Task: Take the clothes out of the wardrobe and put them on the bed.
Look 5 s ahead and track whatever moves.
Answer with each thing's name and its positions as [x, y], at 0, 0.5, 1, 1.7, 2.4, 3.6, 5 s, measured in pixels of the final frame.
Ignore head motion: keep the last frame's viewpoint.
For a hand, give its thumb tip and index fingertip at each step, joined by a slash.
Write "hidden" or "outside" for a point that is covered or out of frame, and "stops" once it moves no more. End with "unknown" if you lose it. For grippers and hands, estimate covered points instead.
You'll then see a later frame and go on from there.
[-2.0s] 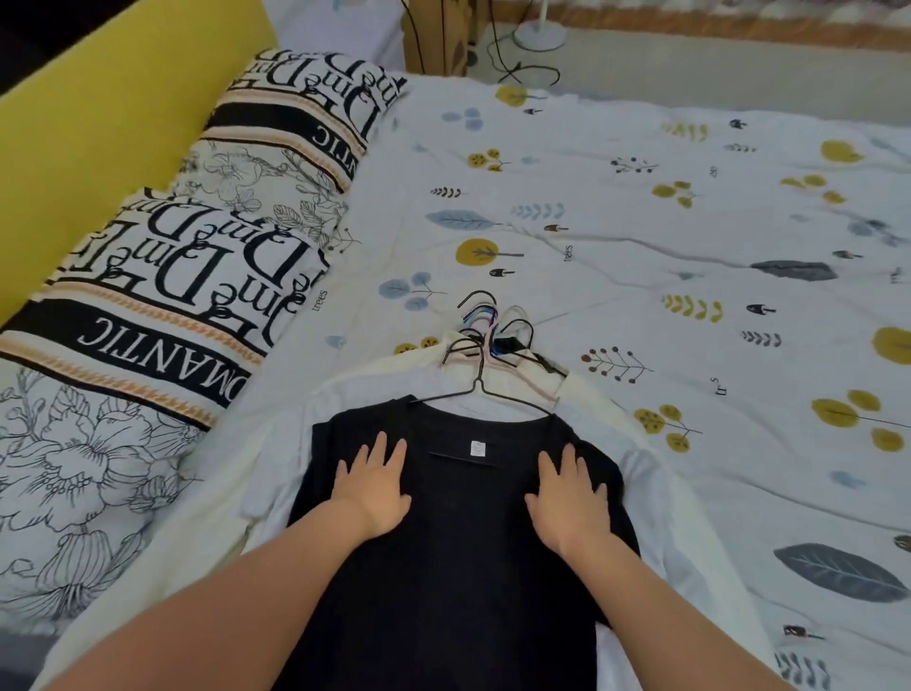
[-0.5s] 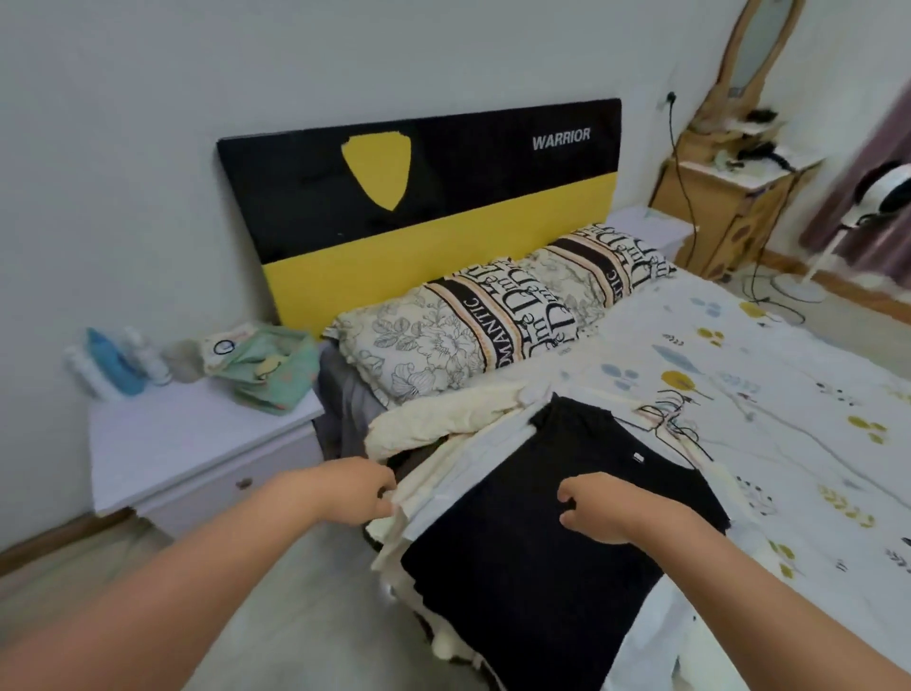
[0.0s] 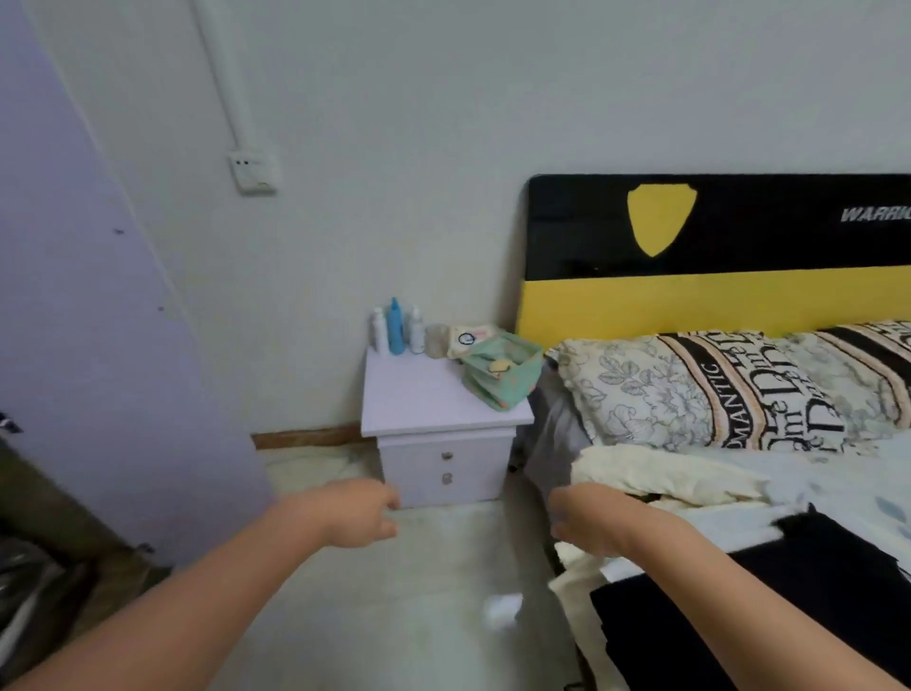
lilac T-shirt on blue hanger: hidden outside outside outside outside [50, 405] outside
left hand: [401, 518]/[401, 494] outside outside outside outside outside [582, 426]/[561, 422]
right hand: [555, 522]/[556, 515] [180, 520]/[189, 497] outside outside outside outside outside

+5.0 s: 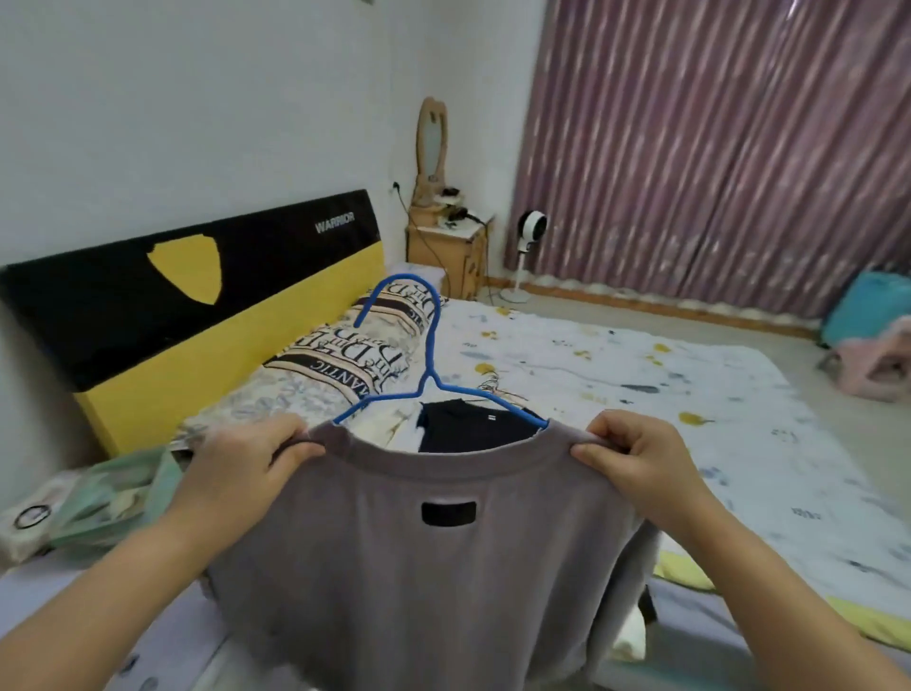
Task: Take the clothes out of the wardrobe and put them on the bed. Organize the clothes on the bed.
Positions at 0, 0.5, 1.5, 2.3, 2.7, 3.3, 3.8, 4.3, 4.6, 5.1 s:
lilac T-shirt on blue hanger: [434, 598] [605, 590] [822, 640] [695, 558] [659, 589] [732, 587] stops
left hand: [316, 439]/[299, 450] [599, 411]/[571, 421] [873, 463]/[856, 470] [690, 396]/[687, 401] [656, 434]/[654, 436] [652, 469]/[645, 461] [668, 445]/[658, 450] [604, 435]/[592, 437] [533, 415]/[524, 419] [466, 424]/[458, 409]
right hand: [566, 447]/[592, 461] [847, 498]/[859, 494] outside [795, 426]/[800, 420] [709, 474]/[718, 465] [708, 484]/[708, 477] [726, 455]/[722, 458] [685, 442]/[677, 443] [608, 420]/[605, 424] [521, 413]/[529, 404]

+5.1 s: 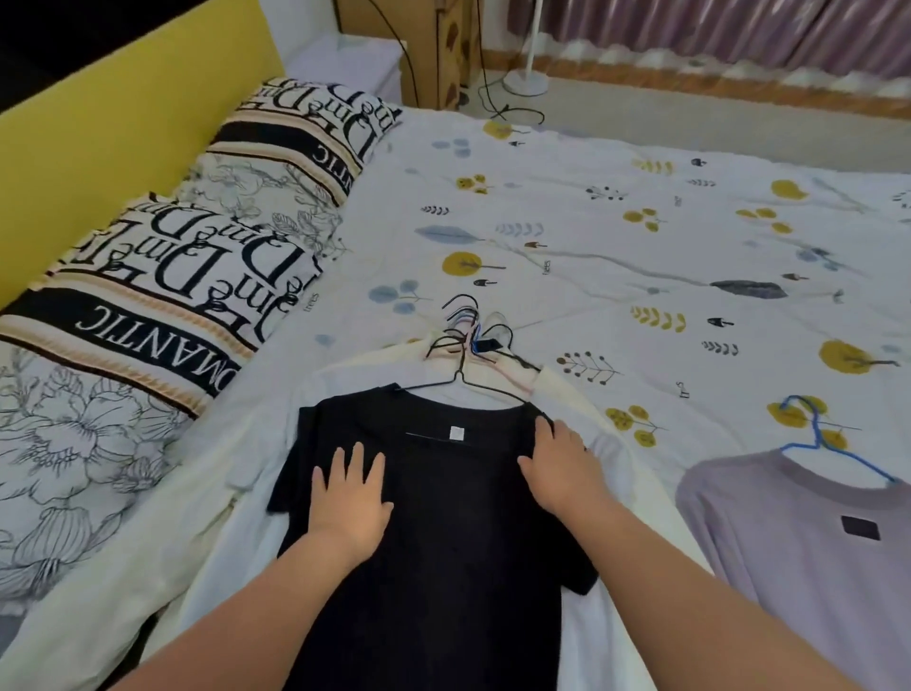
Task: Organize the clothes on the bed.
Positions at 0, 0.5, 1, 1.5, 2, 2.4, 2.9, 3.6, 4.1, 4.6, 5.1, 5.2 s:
black T-shirt on black hanger: [438, 556] [438, 550] [434, 576] hidden hidden hidden hidden hidden outside outside outside outside
left hand: [389, 492]/[377, 443] [382, 504]/[378, 460] [340, 381]/[352, 359] unknown
right hand: [520, 451]/[540, 414] [515, 425]/[528, 420] [601, 432]/[609, 433] outside unknown

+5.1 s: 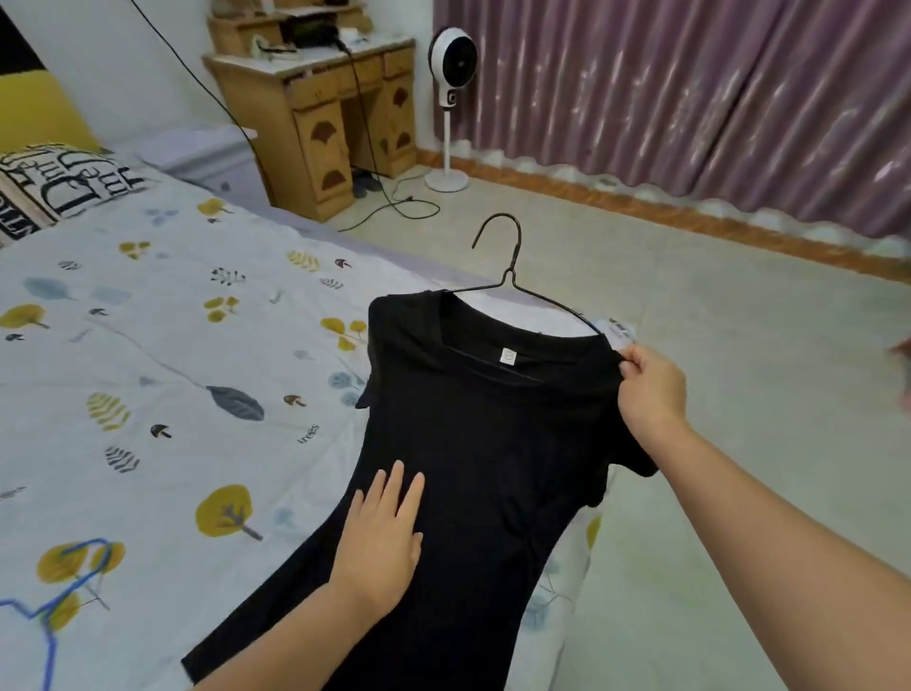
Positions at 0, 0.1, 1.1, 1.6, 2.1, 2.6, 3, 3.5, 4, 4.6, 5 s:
left hand: [418, 516]/[416, 456] [425, 533]/[421, 480] [408, 546]/[400, 522] outside unknown
right hand: [636, 371]/[612, 366] [615, 385]/[594, 380] [498, 490]/[495, 466] outside unknown

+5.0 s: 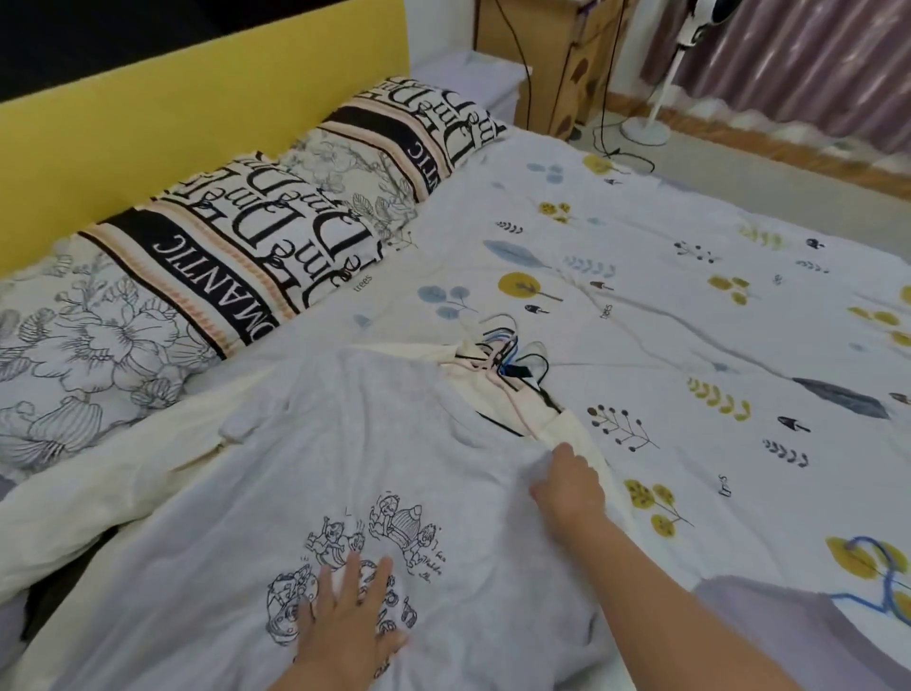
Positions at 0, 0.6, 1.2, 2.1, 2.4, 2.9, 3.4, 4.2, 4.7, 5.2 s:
light grey cartoon-print T-shirt on pink hanger: [356, 570] [409, 639] hidden hidden hidden hidden hidden outside outside outside
left hand: [407, 623]/[383, 547] [351, 394]/[321, 273] unknown
right hand: [539, 481]/[552, 462] [743, 573]/[764, 593] unknown

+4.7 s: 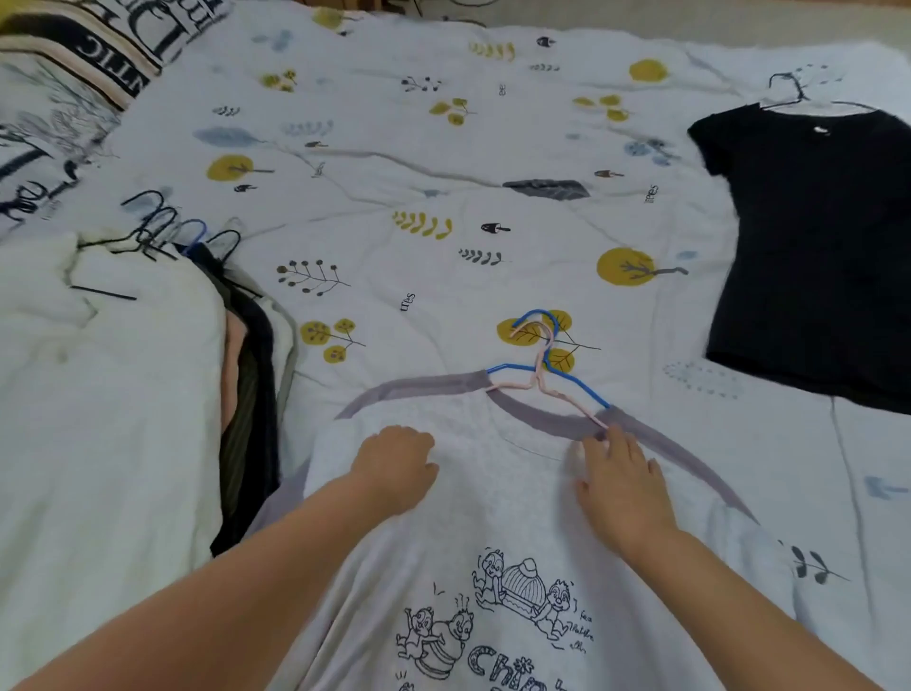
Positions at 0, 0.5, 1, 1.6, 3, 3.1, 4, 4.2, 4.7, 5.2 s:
cream puffer jacket on black hanger: [100, 442] [100, 442] [100, 442] [45, 473] hidden hidden outside outside outside outside
left hand: [432, 454]/[422, 441] [171, 392]/[197, 383] [68, 397]/[58, 363] [87, 410]/[84, 372] unknown
right hand: [579, 470]/[584, 433] [382, 448]/[381, 433] [153, 325]/[181, 287] [55, 307]/[93, 313] unknown

